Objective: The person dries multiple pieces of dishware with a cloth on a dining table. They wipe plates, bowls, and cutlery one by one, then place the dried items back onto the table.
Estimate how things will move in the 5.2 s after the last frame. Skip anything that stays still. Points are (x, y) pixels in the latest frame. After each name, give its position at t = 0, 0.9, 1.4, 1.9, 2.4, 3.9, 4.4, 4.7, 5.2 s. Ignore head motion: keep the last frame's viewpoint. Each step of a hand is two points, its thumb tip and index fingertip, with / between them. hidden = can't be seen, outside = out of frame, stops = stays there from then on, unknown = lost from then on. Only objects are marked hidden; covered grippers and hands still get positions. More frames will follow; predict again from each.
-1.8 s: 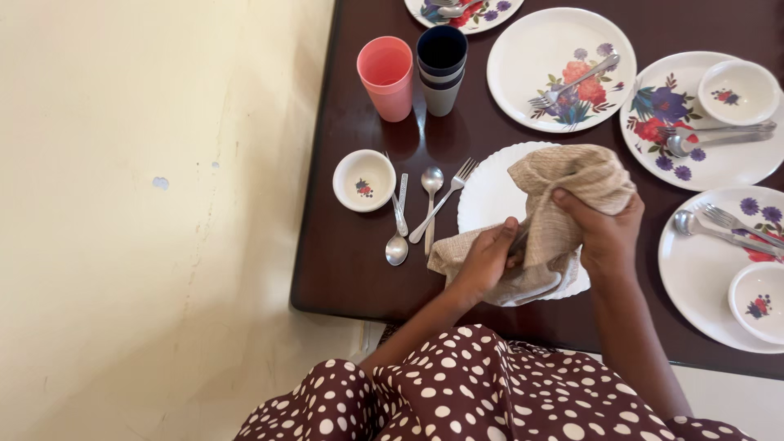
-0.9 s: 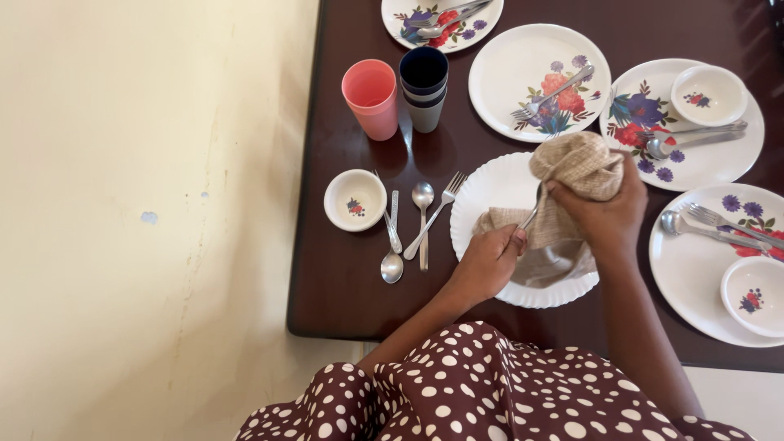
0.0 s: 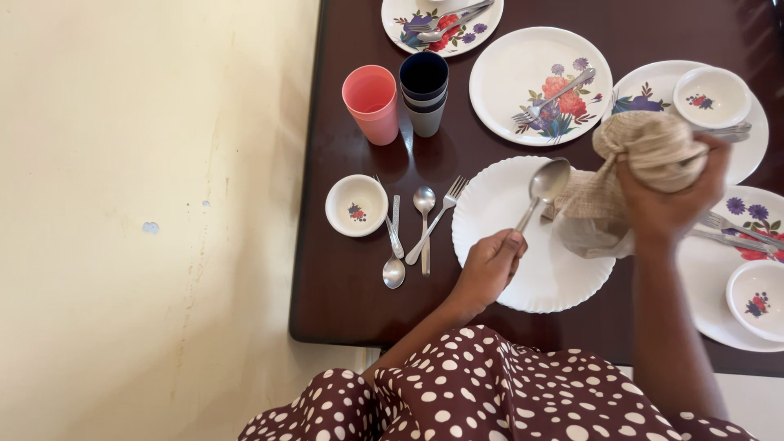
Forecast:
beige cloth: (625, 172) (537, 217) (551, 256) (548, 263) (541, 263) (563, 253) (569, 252) (572, 252) (575, 257)
steel spoon: (537, 200) (552, 176) (539, 182) (534, 195) (513, 189) (545, 112) (545, 100) (542, 88) (542, 88)
left hand: (517, 232)/(523, 260) (535, 225)/(540, 239) (564, 178)/(542, 175) (537, 154)/(532, 148) (499, 141)/(493, 140) (518, 122)/(513, 119) (535, 110)/(507, 109) (559, 121)/(558, 103) (538, 134)/(543, 132)
right hand: (624, 157)/(680, 140) (546, 201)/(551, 179) (553, 222)/(549, 199) (548, 242)/(543, 210) (543, 243)/(537, 222) (594, 214)/(583, 211) (593, 215)/(581, 211) (597, 213)/(584, 208) (602, 217)/(589, 213)

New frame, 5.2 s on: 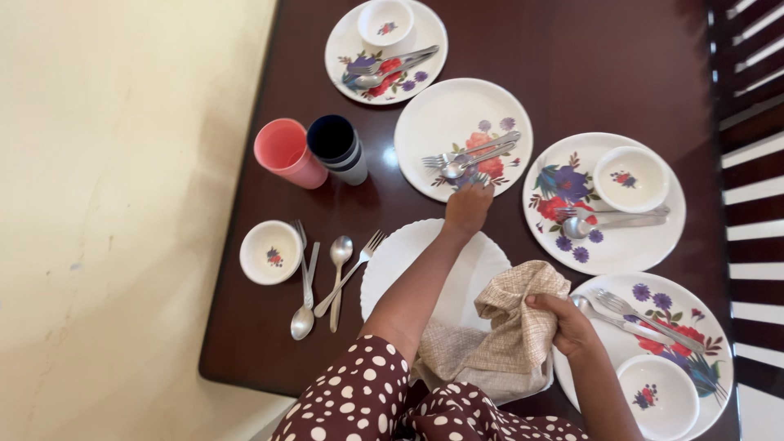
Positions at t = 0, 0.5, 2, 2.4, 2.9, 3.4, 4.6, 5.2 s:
beige cloth: (505, 337) (503, 338) (363, 311) (434, 281) (475, 351) (454, 359) (442, 329) (434, 337)
small white floral bowl: (271, 252) (271, 252) (289, 265) (355, 279) (432, 310) (403, 330) (403, 335) (393, 322)
left hand: (481, 198)/(486, 196) (399, 244)/(397, 240) (288, 301)/(290, 295) (336, 328)/(342, 322) (412, 370)/(428, 363) (361, 339)/(392, 281) (361, 274)/(422, 297) (376, 295)/(404, 280)
right hand: (534, 299)/(525, 288) (514, 290)/(517, 271) (365, 273)/(375, 250) (456, 302)/(445, 247) (497, 326)/(491, 287) (457, 321)/(467, 293) (404, 380)/(387, 371) (407, 343)/(397, 320)

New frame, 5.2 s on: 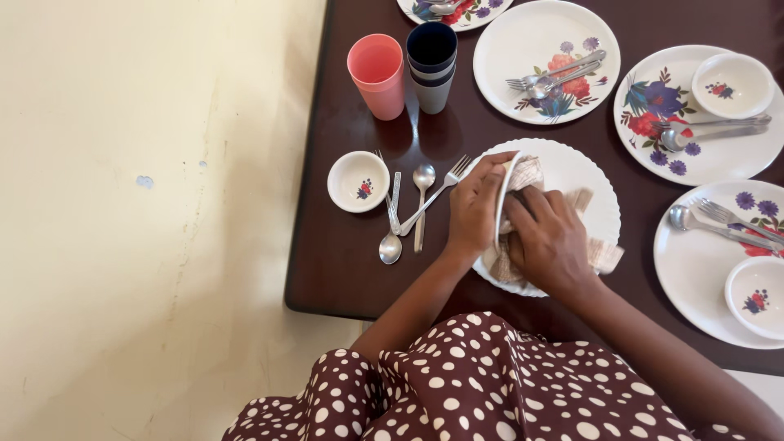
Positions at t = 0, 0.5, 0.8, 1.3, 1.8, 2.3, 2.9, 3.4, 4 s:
beige cloth: (545, 214) (547, 270) (552, 243) (504, 254) (524, 220) (503, 253) (545, 248) (550, 214) (510, 257)
small white floral bowl: (505, 202) (518, 207) (504, 200) (514, 185) (483, 223) (506, 188) (528, 173) (505, 166) (503, 177)
left hand: (498, 166)/(517, 158) (515, 211)/(535, 175) (486, 184)/(516, 158) (498, 152)/(521, 164) (501, 170)/(515, 197) (510, 148)/(517, 154) (528, 146)/(548, 138) (480, 119)/(509, 119) (479, 123)/(516, 141)
right hand: (516, 225)/(507, 202) (551, 198)/(538, 196) (564, 185)/(553, 169) (501, 231)/(508, 188) (503, 268)/(471, 250) (500, 232)/(505, 194) (554, 201)/(538, 192) (578, 203)/(571, 161) (498, 215)/(493, 174)

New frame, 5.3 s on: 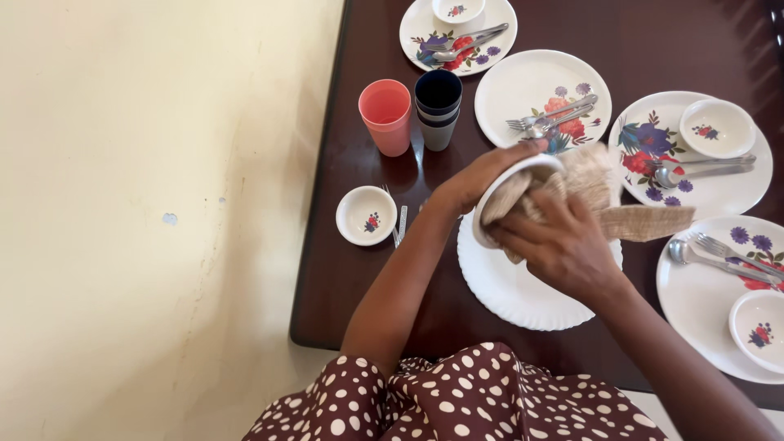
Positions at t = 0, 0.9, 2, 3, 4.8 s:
beige cloth: (573, 194) (545, 276) (574, 240) (576, 261) (675, 313)
small white floral bowl: (514, 198) (537, 174) (557, 88) (545, 82) (545, 82)
white scalloped plate: (539, 252) (539, 252) (539, 252) (539, 252) (519, 244)
left hand: (539, 137)/(553, 170) (547, 170)/(539, 154) (528, 86)/(523, 85) (509, 116)/(504, 115) (448, 225)/(456, 242)
right hand: (515, 247)/(497, 233) (553, 236)/(529, 214) (594, 240)/(572, 218) (611, 212)/(600, 206) (698, 291)/(711, 287)

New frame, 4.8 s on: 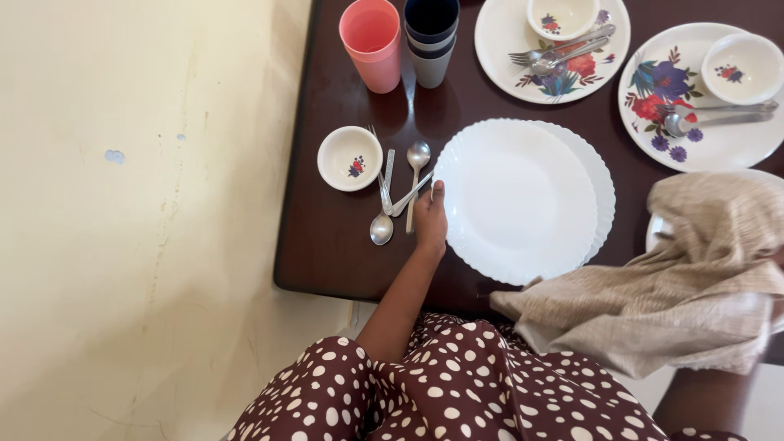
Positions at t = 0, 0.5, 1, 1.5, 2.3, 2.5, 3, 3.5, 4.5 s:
beige cloth: (680, 276) (656, 245) (621, 201) (605, 238) (660, 185) (654, 194) (542, 254) (517, 210) (584, 213)
white scalloped plate: (516, 201) (545, 183) (580, 161) (558, 167) (561, 192) (557, 177) (547, 152) (543, 151) (522, 131)
left hand: (440, 180)/(449, 200) (435, 165)/(481, 159) (430, 152)/(483, 141) (428, 153)/(480, 149) (458, 177)/(484, 172) (462, 170)/(479, 163) (448, 152)/(466, 144) (451, 158)/(468, 145) (435, 141)/(442, 131)

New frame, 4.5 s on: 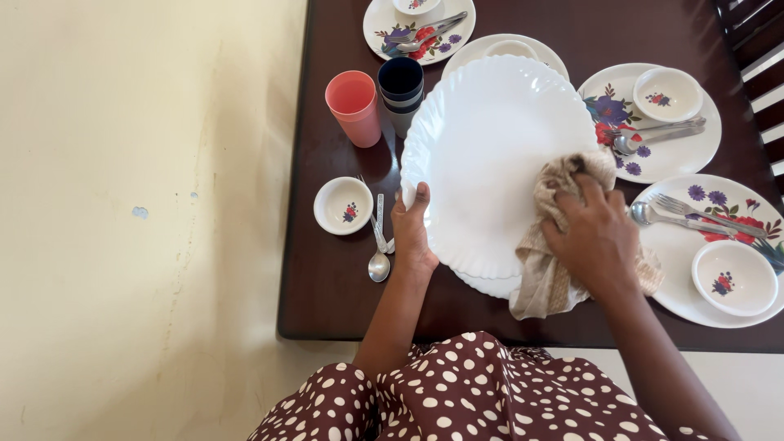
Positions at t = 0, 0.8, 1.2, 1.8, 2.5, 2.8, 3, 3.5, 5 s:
beige cloth: (566, 233) (510, 278) (583, 239) (593, 276) (643, 224) (618, 263) (607, 256) (508, 288) (586, 221)
white scalloped plate: (500, 167) (493, 157) (490, 164) (509, 163) (542, 156) (532, 209) (525, 202) (522, 176) (500, 198)
left hand: (424, 183)/(429, 173) (402, 177)/(419, 164) (396, 184)/(418, 169) (392, 187)/(423, 177) (466, 191)/(455, 158) (437, 192)/(509, 182) (456, 203)/(497, 191) (419, 204)/(482, 195) (413, 232)/(442, 197)
right hand: (544, 223)/(561, 198) (496, 279)/(498, 247) (571, 224)/(587, 197) (609, 194)/(600, 176) (623, 222)/(703, 204) (581, 288)/(597, 275) (548, 299)/(550, 293) (482, 322)/(489, 268) (568, 201)/(605, 180)

